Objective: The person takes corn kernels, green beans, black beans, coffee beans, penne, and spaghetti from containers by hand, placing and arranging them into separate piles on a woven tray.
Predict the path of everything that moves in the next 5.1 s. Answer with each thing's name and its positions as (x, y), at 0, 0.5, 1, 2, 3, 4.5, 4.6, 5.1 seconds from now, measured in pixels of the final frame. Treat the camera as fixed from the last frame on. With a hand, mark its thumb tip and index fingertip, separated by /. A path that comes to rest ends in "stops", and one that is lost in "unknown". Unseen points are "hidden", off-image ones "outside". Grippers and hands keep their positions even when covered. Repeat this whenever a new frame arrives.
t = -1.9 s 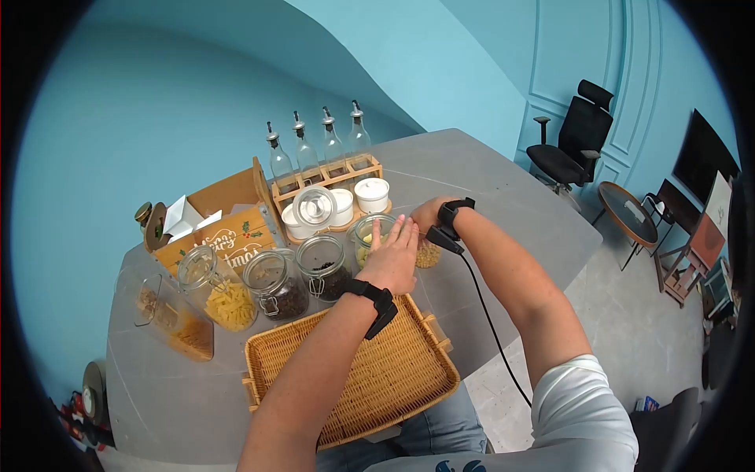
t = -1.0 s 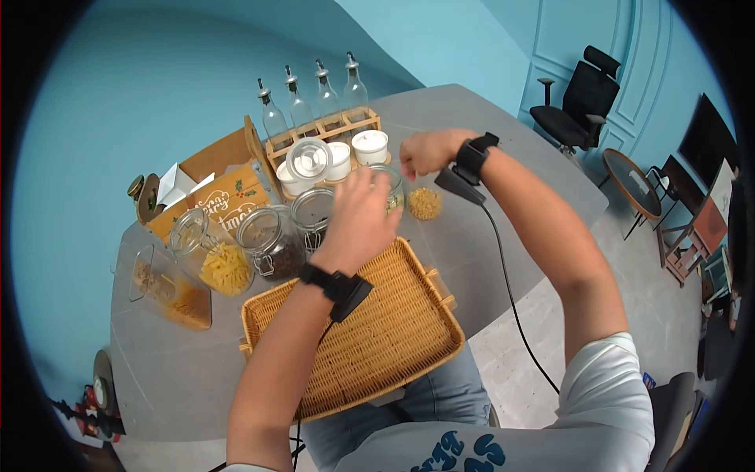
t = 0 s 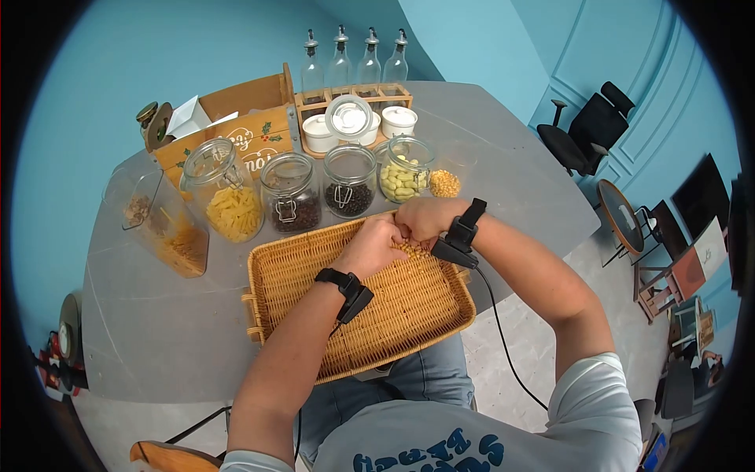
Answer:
handful of pale green bean pods: hidden hidden hidden hidden hidden (373, 262) (374, 262) (390, 261)
left hand: (403, 259)/(402, 242) (398, 241)/(399, 238) (376, 259)/(372, 253) (393, 259)/(391, 252) (405, 225)/(408, 175) (369, 273)/(372, 237) (368, 276)/(373, 238) (382, 276)/(383, 242)
right hand: (415, 239)/(412, 237) (411, 281)/(414, 273) (398, 247)/(397, 240) (428, 264)/(424, 260) (411, 180)/(404, 166) (395, 267)/(381, 233) (423, 276)/(407, 243) (411, 274)/(406, 239)

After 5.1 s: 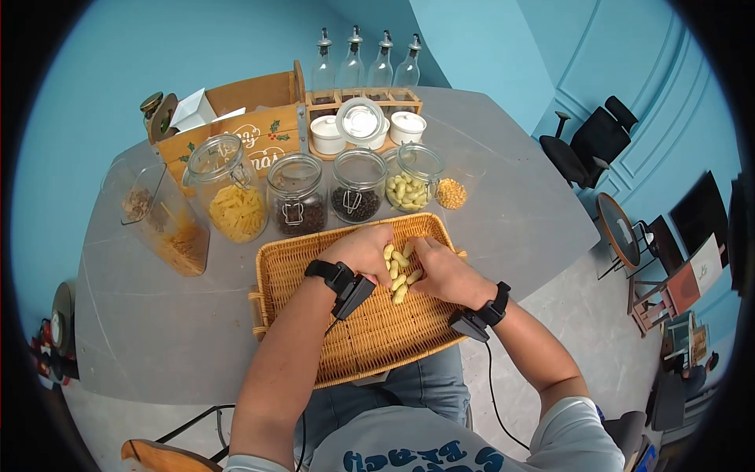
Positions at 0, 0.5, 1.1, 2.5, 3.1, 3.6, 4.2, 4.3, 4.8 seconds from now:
left hand: (388, 284)/(389, 249) (397, 300)/(392, 248) (387, 292)/(383, 243) (330, 231)/(343, 179) (341, 232)/(346, 177) (332, 281)/(320, 256) (340, 292)/(333, 269) (339, 290)/(333, 268) (337, 285)/(331, 261)
right hand: (416, 282)/(413, 247) (417, 291)/(405, 252) (408, 299)/(402, 243) (352, 194)/(356, 192) (346, 169)/(354, 167) (325, 263)/(336, 261) (362, 274)/(348, 263) (371, 264)/(357, 248) (380, 255)/(372, 243)

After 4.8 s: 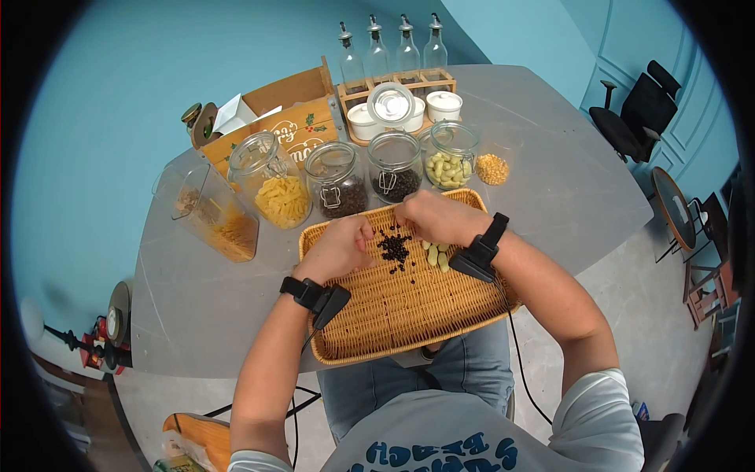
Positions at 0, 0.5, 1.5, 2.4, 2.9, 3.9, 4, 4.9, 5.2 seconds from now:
left hand: (375, 263)/(369, 240) (387, 284)/(369, 237) (381, 261)/(385, 213) (310, 187)/(309, 177) (321, 192)/(304, 151) (337, 298)/(340, 277) (337, 299)/(341, 277) (331, 293)/(333, 252) (326, 283)/(326, 244)
right hand: (418, 233)/(409, 222) (403, 239)/(401, 222) (388, 237)/(379, 223) (355, 184)/(355, 181) (331, 175)/(330, 170) (355, 243)/(341, 237) (361, 239)/(349, 231) (360, 265)/(342, 246) (334, 245)/(322, 225)

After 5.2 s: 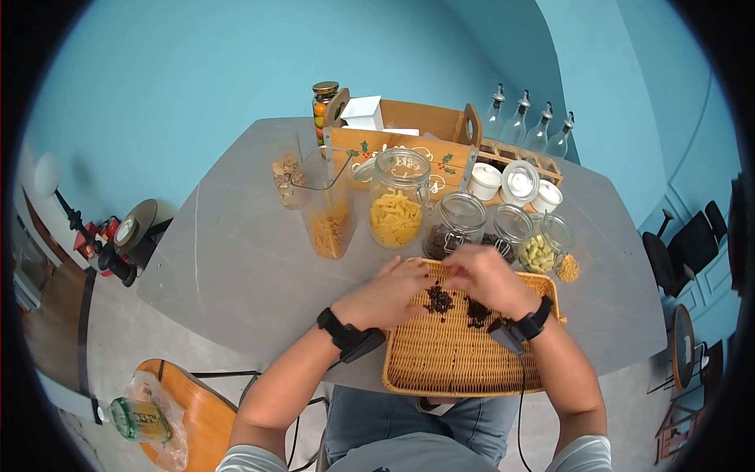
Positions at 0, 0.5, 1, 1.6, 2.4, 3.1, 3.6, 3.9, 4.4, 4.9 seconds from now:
handful of penne: hidden hidden hidden (404, 162) (416, 364) (416, 369) stops
tall clear spaghetti container: (327, 208) (327, 208) (327, 208) (327, 208) (327, 208) (327, 208) (327, 208) (327, 208) (327, 224) (340, 202)
left hand: (418, 314)/(432, 280) (405, 196)/(384, 162) (403, 195)/(374, 151) (406, 198)/(373, 147) (428, 329)/(432, 326) (420, 338)/(426, 339) (337, 197)/(325, 168) (309, 197)/(299, 180) (313, 237)/(300, 229) (319, 245)/(309, 238)
right hand: (450, 286)/(448, 265) (400, 188)/(398, 179) (392, 205)/(398, 197) (403, 167)/(409, 163) (438, 360)/(426, 342) (444, 373)/(440, 362) (418, 229)/(411, 222) (313, 176)/(313, 168) (328, 229)/(338, 224) (340, 231)/(349, 224)

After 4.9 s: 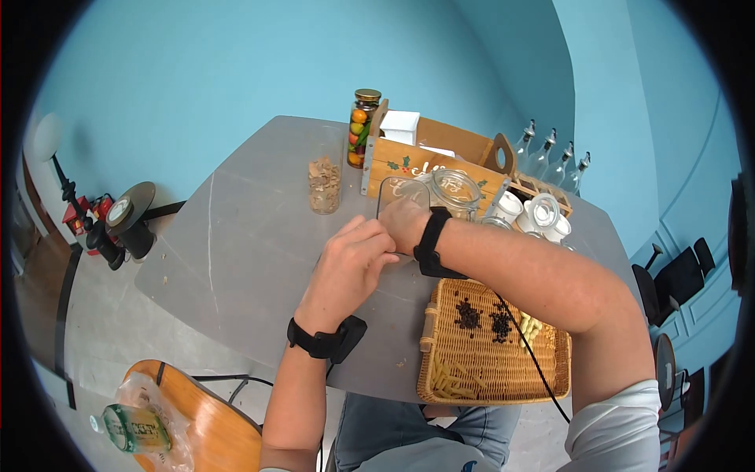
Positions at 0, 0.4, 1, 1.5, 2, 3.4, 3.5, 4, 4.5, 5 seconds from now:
bunch of spaghetti: hidden hidden hidden (418, 207) (452, 184) (527, 366) (519, 372) (515, 383) (522, 385) (506, 380)
tall clear spaghetti container: (399, 215) (408, 223) (405, 220) (408, 216) (390, 223) (381, 215) stops
left hand: (393, 257)/(386, 250) (404, 270)/(403, 264) (414, 256)/(412, 249) (412, 250)/(409, 244) (396, 224)/(388, 212) (541, 372)/(526, 368) (537, 377)/(520, 374) (525, 391)/(516, 375) (532, 380)/(525, 370) (524, 378)/(511, 370)
right hand: (389, 243)/(397, 237) (406, 253)/(406, 241) (424, 219)/(435, 218) (454, 196)/(462, 187) (497, 169)/(508, 169) (551, 374)/(557, 361) (543, 381)/(548, 368) (540, 389)/(541, 376) (549, 390)/(550, 371) (518, 388)/(519, 378)

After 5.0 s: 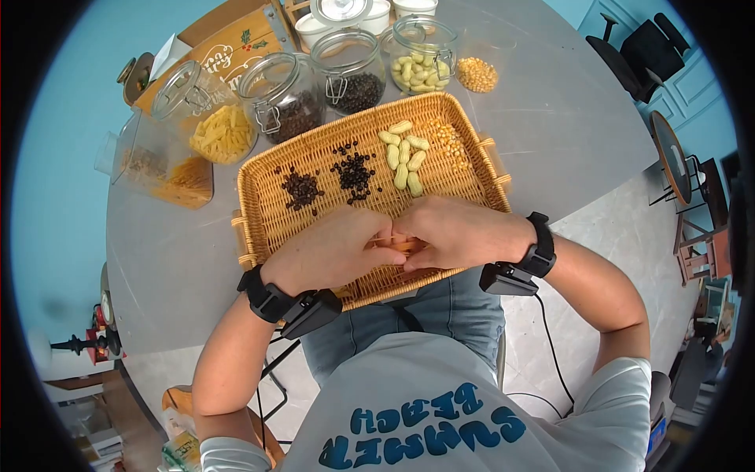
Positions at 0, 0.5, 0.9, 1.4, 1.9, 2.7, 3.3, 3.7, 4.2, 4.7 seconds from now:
bunch of spaghetti: (403, 248) (431, 241) (401, 270) (401, 270) (401, 270) (401, 270) (426, 263) (439, 260) (435, 261) (434, 267)
left hand: (397, 254)/(374, 246) (425, 268)/(402, 236) (398, 240)/(400, 214) (322, 237)/(330, 217) (312, 259)/(317, 251) (403, 235)/(401, 229) (385, 262)/(382, 240) (407, 253)/(403, 256) (412, 261)/(413, 237) (383, 278)/(423, 257)
right hand: (406, 266)/(407, 247) (453, 248)/(450, 231) (432, 258)/(429, 229) (429, 251)/(432, 220) (419, 271)/(417, 248) (451, 221)/(447, 216) (466, 255)/(457, 234) (471, 245)/(464, 237) (467, 252)/(461, 244) (473, 249)/(465, 245)

